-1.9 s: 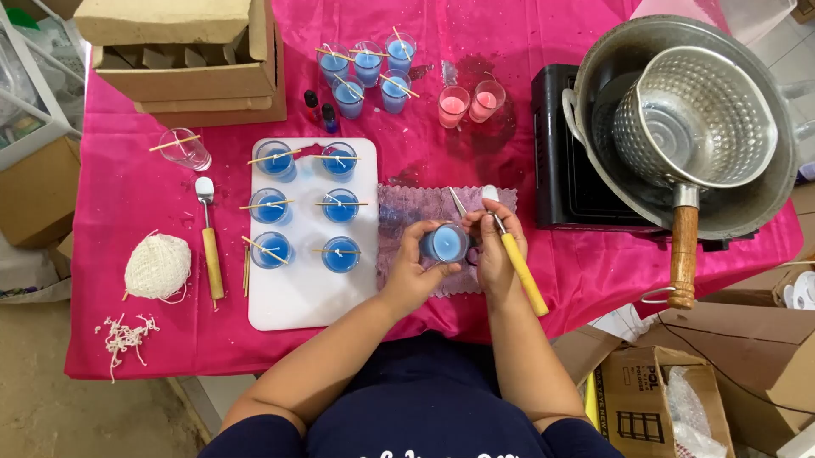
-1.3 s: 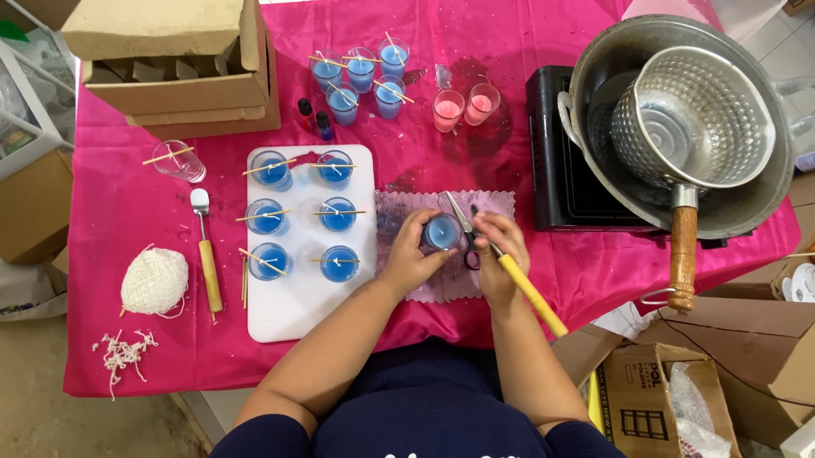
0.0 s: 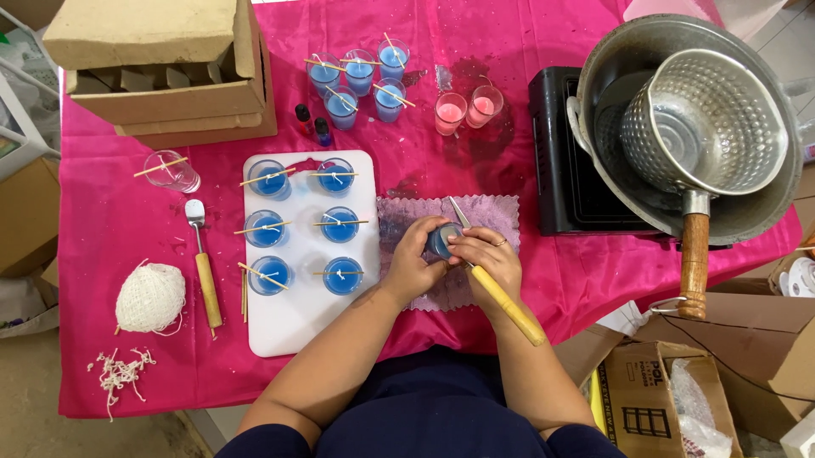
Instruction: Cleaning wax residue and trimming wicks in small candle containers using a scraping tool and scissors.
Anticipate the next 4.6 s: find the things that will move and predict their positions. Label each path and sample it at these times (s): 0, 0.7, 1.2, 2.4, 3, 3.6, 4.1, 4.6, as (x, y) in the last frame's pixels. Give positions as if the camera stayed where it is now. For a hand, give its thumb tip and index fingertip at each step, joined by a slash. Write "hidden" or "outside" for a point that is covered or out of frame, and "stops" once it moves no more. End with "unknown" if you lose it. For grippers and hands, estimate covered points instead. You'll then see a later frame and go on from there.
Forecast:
wooden-handled metal scraper: (497, 293) (493, 295) (493, 295) (490, 296) (494, 296) (527, 286) (486, 297) (483, 296)
right hand: (446, 252)/(448, 251) (451, 253)/(446, 254) (452, 252)/(445, 252) (451, 253)/(445, 251) (448, 253)/(450, 250) (467, 256)/(464, 253) (442, 256)/(441, 251) (439, 257)/(438, 253)

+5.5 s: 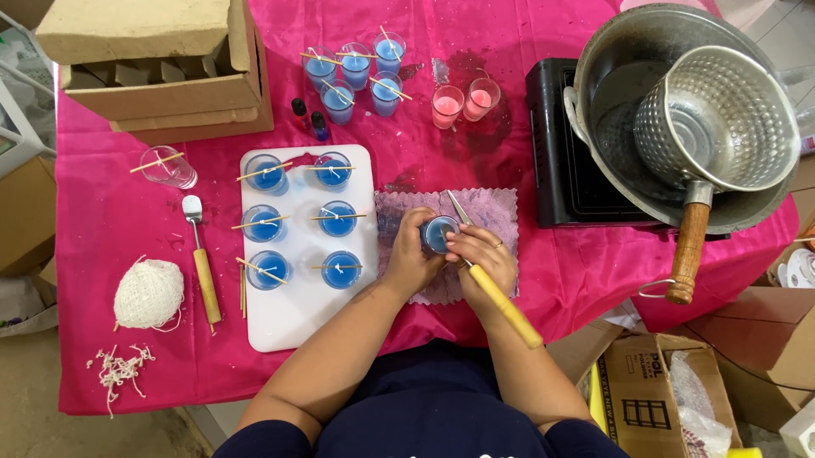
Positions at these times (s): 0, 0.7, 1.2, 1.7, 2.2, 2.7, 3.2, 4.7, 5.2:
blue candle in small glass: (439, 234) (439, 235) (438, 236) (438, 238) (437, 238) (436, 236) (431, 232) (479, 128) (476, 131)
wooden-handled metal scraper: (493, 293) (486, 290) (498, 289) (520, 274) (497, 282) (496, 281) (494, 208) (462, 234) (462, 234)
left hand: (453, 248)/(432, 218) (457, 249)/(434, 221) (454, 248)/(431, 222) (457, 251)/(431, 217) (457, 252)/(434, 219) (452, 251)/(433, 218) (446, 249)/(423, 215) (481, 142)/(451, 120) (475, 134)/(442, 119)
right hand: (442, 252)/(446, 247) (439, 248)/(439, 245) (446, 249)/(447, 245) (460, 246)/(460, 244) (443, 249)/(445, 245) (444, 248)/(445, 245) (478, 233)/(487, 248) (473, 141)/(484, 112) (473, 155)/(507, 119)

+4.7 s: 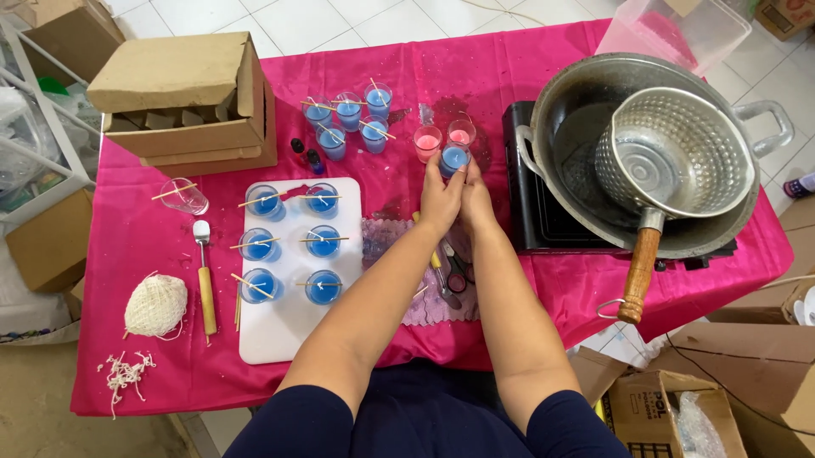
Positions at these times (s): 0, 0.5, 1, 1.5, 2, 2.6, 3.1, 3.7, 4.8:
blue candle in small glass: (374, 135) (374, 135) (374, 135) (379, 133) (382, 153) (403, 242) (401, 259) stops
black-handled scissors: (455, 263) (455, 263) (455, 263) (455, 263) (455, 263) (455, 263) (455, 263) (452, 257) (440, 286)
thin wooden wick stick: (377, 129) (377, 129) (377, 129) (381, 124) (382, 145) (408, 239) (404, 256) (410, 255) (405, 250)
left hand: (458, 173)/(432, 155) (453, 167)/(424, 154) (390, 162)/(357, 139) (386, 153)/(357, 132) (398, 175)/(368, 154) (425, 297)/(395, 249) (408, 305)/(395, 273) (392, 265)/(392, 262) (390, 261)/(387, 262)
right hand: (450, 173)/(461, 147) (458, 186)/(488, 153) (406, 163)/(403, 107) (402, 158)/(408, 99) (411, 177)/(420, 114) (426, 260)/(439, 198) (439, 259)/(438, 218) (458, 280)/(467, 263) (453, 316)/(452, 289)

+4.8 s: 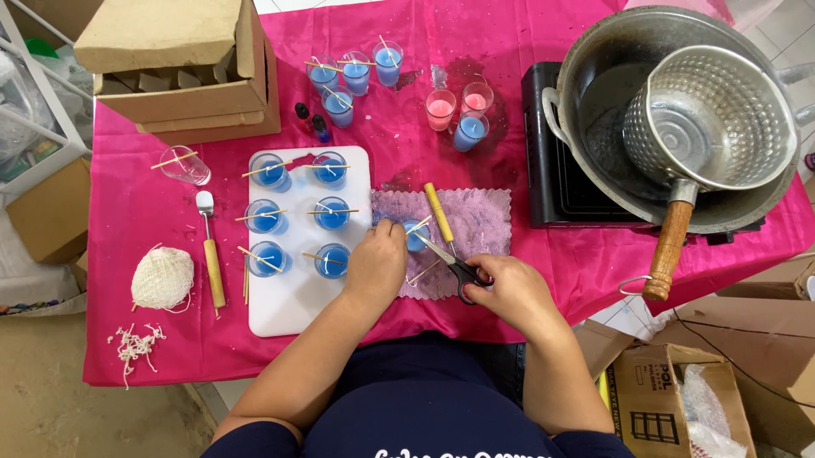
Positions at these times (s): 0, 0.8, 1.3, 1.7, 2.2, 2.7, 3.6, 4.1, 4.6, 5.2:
black-handled scissors: (456, 263) (456, 262) (457, 262) (457, 261) (464, 253) (466, 238) (443, 231) stops
thin wooden wick stick: (418, 225) (417, 225) (419, 225) (419, 224) (417, 220) (442, 251) (437, 265) (438, 268) (438, 267) (447, 262)
short white wick offcut: hidden hidden hidden hidden (414, 223) (437, 258) (434, 266) stops
left hand: (403, 237)/(399, 237) (402, 238)/(398, 237) (402, 237)/(399, 236) (401, 236)/(399, 235) (404, 231)/(400, 231) (428, 264)/(430, 261) (431, 265)/(429, 267) (424, 263)/(422, 277) (421, 265)/(420, 275) (430, 276)/(429, 282)
right hand: (467, 294)/(466, 265) (470, 287)/(467, 263) (467, 289)/(465, 261) (469, 285)/(466, 260) (473, 281)/(476, 253) (471, 262)/(471, 255) (451, 256)/(449, 259) (459, 256)/(457, 260) (459, 252)/(461, 261) (464, 238)/(464, 260)

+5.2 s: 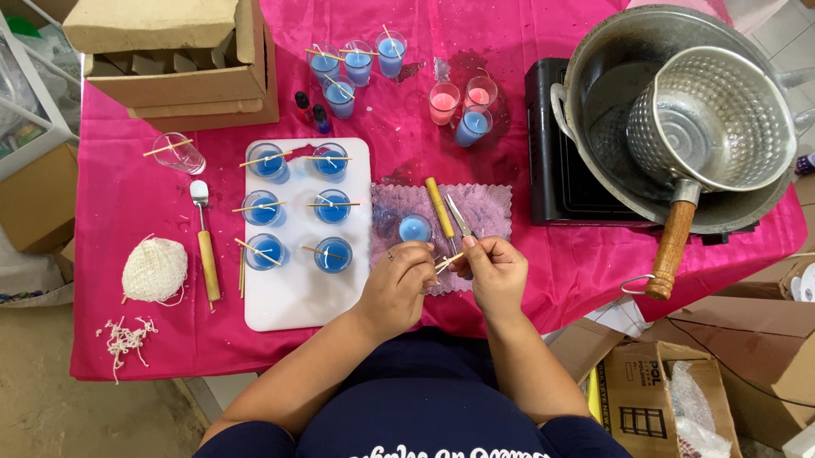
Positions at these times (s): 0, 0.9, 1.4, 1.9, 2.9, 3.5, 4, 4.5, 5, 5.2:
wooden-handled metal scraper: (446, 224) (446, 224) (446, 224) (446, 225) (455, 262) (448, 280) (467, 272) (460, 285) (460, 285) (465, 279)
thin wooden wick stick: (451, 260) (463, 244) (415, 247) (411, 240) (433, 247) (443, 259) (456, 276) (453, 267) (456, 268) (457, 274)
short white wick offcut: (437, 270) (419, 267) hidden hidden hidden hidden (414, 258) stops
left hand: (435, 273)/(433, 279) (416, 266)/(418, 265) (428, 258)/(439, 257) (412, 255)/(426, 237) (424, 268)/(432, 246) (439, 290)/(444, 250) (452, 302)/(459, 263) (449, 296)/(456, 257) (452, 298)/(456, 259) (453, 302)/(461, 265)
right hand: (467, 235)/(466, 257) (493, 230)/(488, 238) (431, 268)/(437, 265) (469, 234)/(446, 243) (467, 273)/(464, 237) (461, 287)/(455, 262) (482, 282)/(472, 246) (472, 292)/(467, 251) (472, 293)/(465, 253) (478, 287)/(472, 246)

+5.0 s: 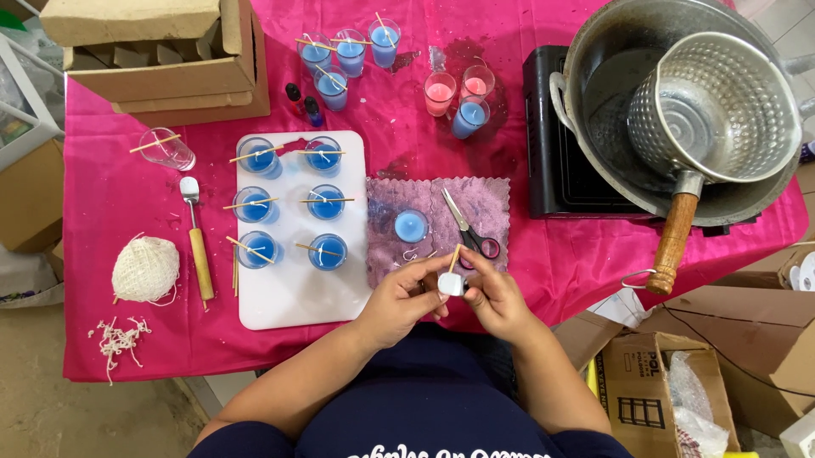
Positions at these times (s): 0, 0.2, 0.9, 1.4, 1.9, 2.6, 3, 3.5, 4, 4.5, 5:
wooden-handled metal scraper: (456, 285) (461, 278) (461, 282) (460, 287) (469, 277) (521, 255) (500, 237) stops
thin wooden wick stick: (452, 265) (453, 271) (456, 268) (454, 271) (454, 277) (425, 258) (433, 258) (427, 253) (397, 266) (318, 228) (329, 213)
thin wooden wick stick: (426, 262) (426, 262) (426, 262) (426, 262) (426, 262) (426, 262) (434, 260) (427, 256) (393, 269) (317, 230) (328, 213)
left hand: (448, 295)/(452, 255) (450, 299)/(457, 262) (454, 301)/(457, 261) (457, 303)/(452, 260) (454, 305)/(454, 264) (415, 273)/(415, 269) (422, 268)/(420, 270) (426, 259)/(430, 251) (378, 271)/(385, 265) (303, 248)/(305, 242) (315, 230)/(320, 230)
right hand: (469, 290)/(462, 249) (475, 283)/(468, 241) (469, 287)/(461, 247) (465, 289)/(456, 250) (477, 282)/(463, 253) (462, 223)/(462, 208) (446, 248)/(439, 242) (449, 247)/(446, 243) (419, 268)/(418, 263) (336, 288)/(330, 233) (331, 272)/(324, 226)

